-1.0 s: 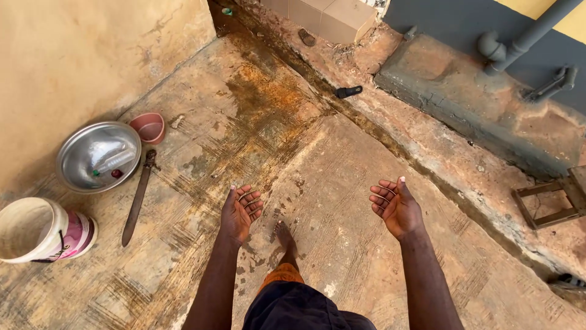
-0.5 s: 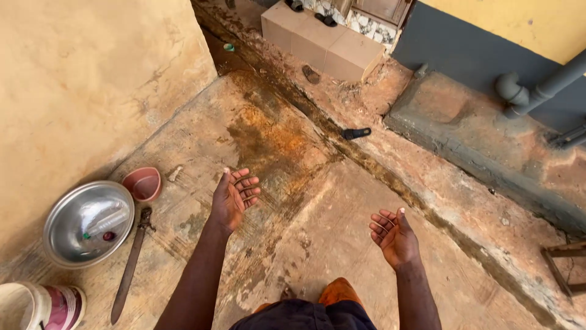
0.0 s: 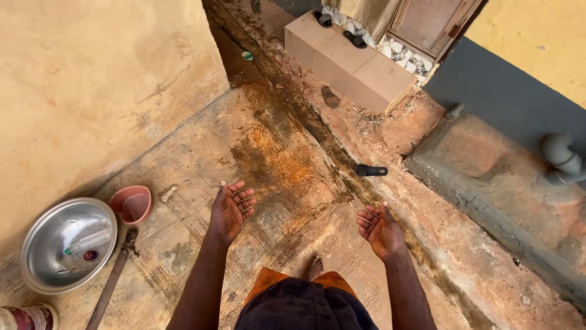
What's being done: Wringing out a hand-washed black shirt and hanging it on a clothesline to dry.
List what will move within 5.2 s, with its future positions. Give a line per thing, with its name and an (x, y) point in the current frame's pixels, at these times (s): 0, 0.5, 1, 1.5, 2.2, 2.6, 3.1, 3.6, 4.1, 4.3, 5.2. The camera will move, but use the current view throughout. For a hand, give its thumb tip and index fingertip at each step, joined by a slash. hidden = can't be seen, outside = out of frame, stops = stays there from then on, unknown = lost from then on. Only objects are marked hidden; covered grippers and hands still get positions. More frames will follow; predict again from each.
left hand: (222, 182)/(244, 183) (248, 102)/(264, 109) (230, 16)/(244, 26) outside/(244, 9) outside outside outside outside outside outside outside
right hand: (387, 203)/(368, 208) (377, 96)/(362, 105) (352, 45)/(341, 54) (323, 3)/(316, 12) outside outside outside outside outside outside outside

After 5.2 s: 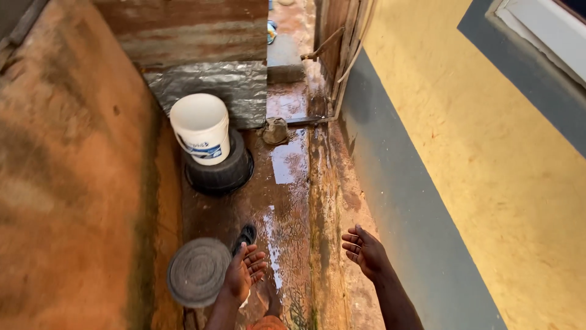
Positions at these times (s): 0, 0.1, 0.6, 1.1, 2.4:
left hand: (243, 243)/(255, 246) (243, 221)/(255, 226) (243, 142)/(253, 151) (258, 81)/(266, 90) (285, 13)/(289, 21)
right hand: (359, 225)/(350, 231) (353, 210)/(344, 215) (331, 166)/(323, 173) (345, 91)/(337, 98) (336, 31)/(331, 36)

